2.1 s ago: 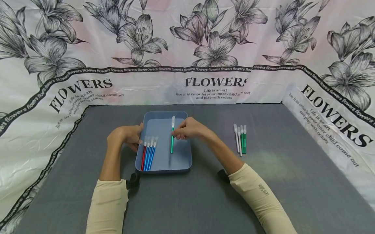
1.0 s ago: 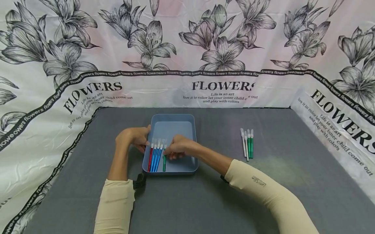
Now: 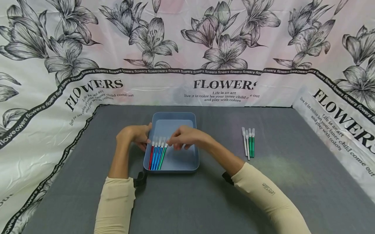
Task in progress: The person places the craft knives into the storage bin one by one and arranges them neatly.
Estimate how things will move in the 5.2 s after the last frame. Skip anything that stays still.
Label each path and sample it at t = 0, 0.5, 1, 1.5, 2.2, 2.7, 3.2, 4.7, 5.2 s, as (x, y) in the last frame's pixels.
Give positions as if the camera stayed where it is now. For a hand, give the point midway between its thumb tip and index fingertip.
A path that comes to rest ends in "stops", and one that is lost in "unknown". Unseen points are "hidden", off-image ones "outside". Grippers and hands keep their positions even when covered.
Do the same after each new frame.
green craft knife: (253, 143) (253, 143) (253, 143) (253, 143) (253, 142) (256, 138) (247, 133) (182, 148) (173, 154)
right hand: (172, 144) (206, 124) (242, 130) (260, 142) (256, 143) (257, 138) (251, 133) (189, 146) (177, 152)

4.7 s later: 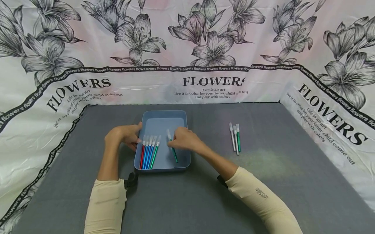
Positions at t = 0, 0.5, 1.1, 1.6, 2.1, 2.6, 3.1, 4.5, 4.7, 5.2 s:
green craft knife: (172, 146) (164, 152) (156, 153) stops
green craft knife: (238, 138) (238, 138) (238, 138) (238, 138) (238, 138) (238, 138) (238, 138) (239, 136) (241, 133) (236, 130)
right hand: (179, 144) (168, 150) (165, 150) (164, 150) (180, 139) (218, 124) (244, 131) (242, 136) (243, 135) (240, 130)

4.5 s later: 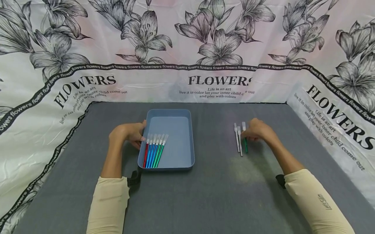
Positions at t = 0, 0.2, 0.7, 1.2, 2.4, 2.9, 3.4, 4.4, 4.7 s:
green craft knife: (245, 137) (246, 134) (242, 130) (227, 131) (177, 146) (169, 150) (162, 152) stops
right hand: (248, 137) (249, 136) (246, 131) (236, 131) (182, 142) (174, 148) (170, 150) (176, 144) (184, 138)

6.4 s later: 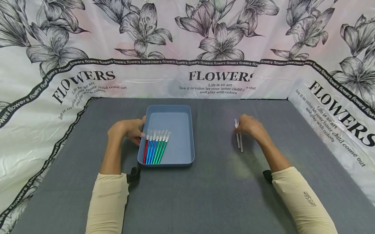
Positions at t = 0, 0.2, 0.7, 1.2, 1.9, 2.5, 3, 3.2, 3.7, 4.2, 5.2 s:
silver craft knife: (237, 133) (238, 133) (236, 133) (236, 131) (225, 128) (213, 128) (194, 131) (187, 136) (177, 144) (169, 148) (168, 147)
right hand: (240, 131) (240, 132) (239, 132) (240, 129) (230, 129) (219, 129) (202, 130) (193, 134) (182, 142) (175, 145) (183, 141)

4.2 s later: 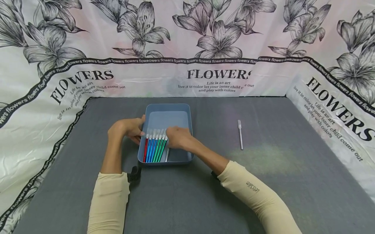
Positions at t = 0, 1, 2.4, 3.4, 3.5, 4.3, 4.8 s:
silver craft knife: (240, 135) (240, 135) (240, 135) (242, 133) (243, 133) (238, 127) (228, 127)
right hand: (175, 143) (182, 139) (237, 131) (245, 133) (245, 132) (242, 128) (228, 130)

